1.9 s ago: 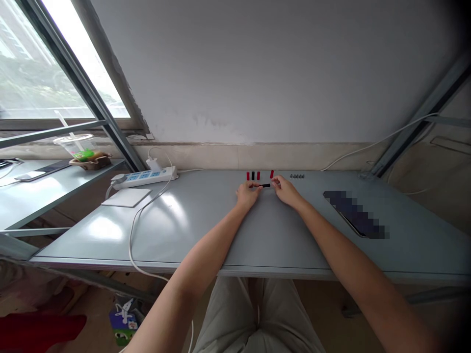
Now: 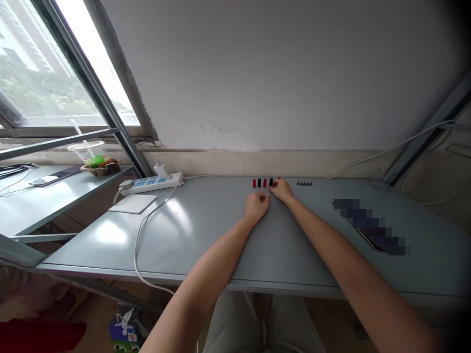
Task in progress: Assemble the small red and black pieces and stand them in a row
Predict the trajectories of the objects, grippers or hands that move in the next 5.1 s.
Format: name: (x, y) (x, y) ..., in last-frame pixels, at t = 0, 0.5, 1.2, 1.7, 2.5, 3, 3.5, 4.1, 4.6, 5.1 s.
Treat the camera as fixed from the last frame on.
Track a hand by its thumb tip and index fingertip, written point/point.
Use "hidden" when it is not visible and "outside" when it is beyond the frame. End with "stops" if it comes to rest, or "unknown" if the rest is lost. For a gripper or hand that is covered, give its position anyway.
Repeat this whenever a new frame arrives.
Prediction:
small red piece: (277, 178) (277, 178) (277, 178) (280, 184) (276, 196) (272, 200) (273, 195) (275, 194) (275, 195) (281, 184)
left hand: (268, 197)/(266, 204) (269, 197)/(267, 205) (269, 198)/(267, 205) (270, 197)/(267, 205) (272, 199)/(273, 195) (269, 199)/(269, 198) (269, 195)/(266, 194) (272, 197)/(269, 197) stops
right hand: (269, 188)/(270, 187) (271, 191)/(273, 189) (276, 187)/(281, 185) (278, 189)/(281, 189) (275, 200)/(276, 201) (274, 201)/(277, 200) (286, 197)/(284, 195) (282, 196)/(280, 194) (280, 198)/(277, 194) (277, 189)/(278, 189)

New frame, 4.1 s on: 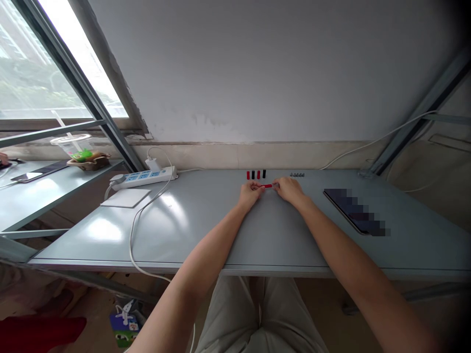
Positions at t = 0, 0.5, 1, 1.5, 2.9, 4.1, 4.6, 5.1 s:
small red piece: (268, 185) (268, 186) (274, 175) (270, 175) (270, 174) (270, 174) (272, 177) (272, 185)
right hand: (275, 187)/(273, 185) (273, 189)/(270, 186) (270, 181)/(271, 181) (267, 181)/(269, 180) (274, 190)/(271, 187) (269, 183)/(272, 181) (269, 182)/(271, 181) (270, 190)/(271, 189)

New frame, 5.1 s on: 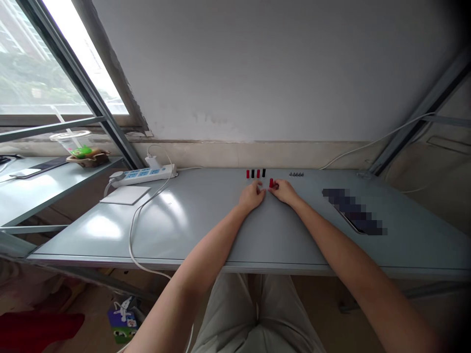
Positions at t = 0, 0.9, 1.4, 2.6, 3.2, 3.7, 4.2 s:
small red piece: (272, 183) (257, 179) (265, 188) (275, 171) stops
left hand: (265, 191)/(263, 186) (253, 179)/(255, 179) (260, 187)/(262, 186) (261, 190)/(265, 190) (262, 190)/(265, 191) (262, 190)/(265, 191) (264, 189)/(265, 177)
right hand: (269, 189)/(270, 188) (271, 188)/(271, 187) (267, 190)/(264, 190) (274, 175)/(275, 175) (274, 177)/(274, 176) (275, 177)/(274, 177) (278, 182)/(278, 184)

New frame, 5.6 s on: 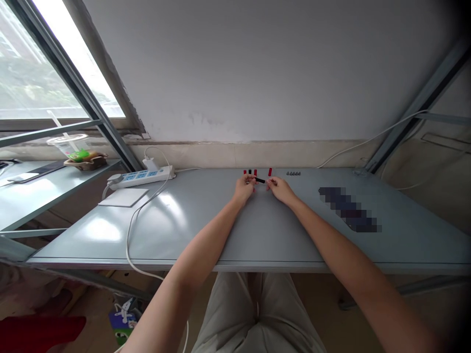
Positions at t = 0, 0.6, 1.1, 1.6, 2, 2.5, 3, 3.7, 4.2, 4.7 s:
small black piece: (261, 180) (262, 182) (262, 181) (259, 179) (259, 182) (260, 185) (262, 186) (272, 175) stops
left hand: (255, 180)/(257, 178) (259, 183)/(259, 181) (258, 181)/(258, 179) (256, 181)/(256, 180) (256, 182)/(256, 180) (257, 183)/(257, 182) (263, 187)/(263, 186) (260, 189)/(263, 190) stops
right hand: (267, 181)/(265, 184) (267, 179)/(266, 182) (269, 179)/(266, 178) (268, 181)/(263, 177) (267, 185)/(265, 184) (269, 186)/(268, 184) (264, 191)/(263, 190) (271, 180)/(273, 180) stops

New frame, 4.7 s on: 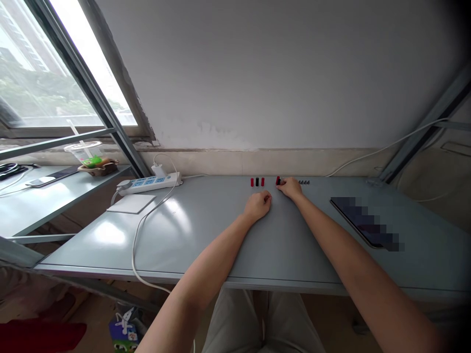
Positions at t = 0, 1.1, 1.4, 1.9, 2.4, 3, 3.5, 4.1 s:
small red piece: (263, 181) (263, 181) (263, 181) (263, 181) (262, 179) (271, 187) (270, 191) (269, 192)
left hand: (269, 200)/(272, 201) (269, 200)/(272, 201) (269, 200)/(272, 201) (266, 197)/(265, 180) (265, 190)/(262, 173) (267, 187)/(270, 185) (265, 192)/(269, 189) (264, 192)/(267, 189)
right hand: (278, 187)/(280, 187) (281, 187)/(282, 188) (281, 188)/(282, 188) (282, 193)/(284, 196) (281, 195)/(281, 197) (280, 188)/(280, 190) (276, 186)/(277, 194) (276, 190)/(276, 188)

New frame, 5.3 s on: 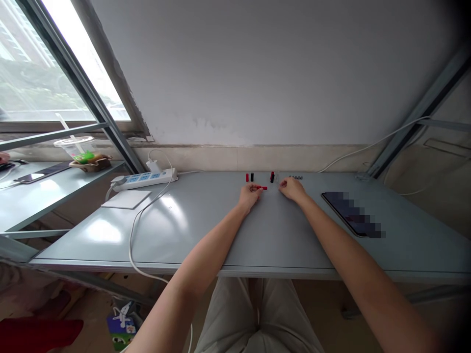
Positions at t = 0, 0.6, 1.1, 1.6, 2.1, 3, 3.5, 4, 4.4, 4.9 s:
small red piece: (263, 188) (268, 189) (269, 181) (271, 179) (271, 180) (272, 180) (272, 180) (272, 180) (272, 180) hidden
small black piece: (252, 177) (252, 177) (252, 177) (252, 177) (252, 177) (261, 182) stops
right hand: (281, 189)/(280, 187) (278, 186)/(279, 187) (277, 186)/(278, 186) (278, 186)/(278, 185) (277, 186)/(277, 185) (277, 186)/(278, 185) (276, 186)/(278, 185) (278, 188)/(280, 189) (265, 182)/(265, 190) (264, 182)/(265, 187)

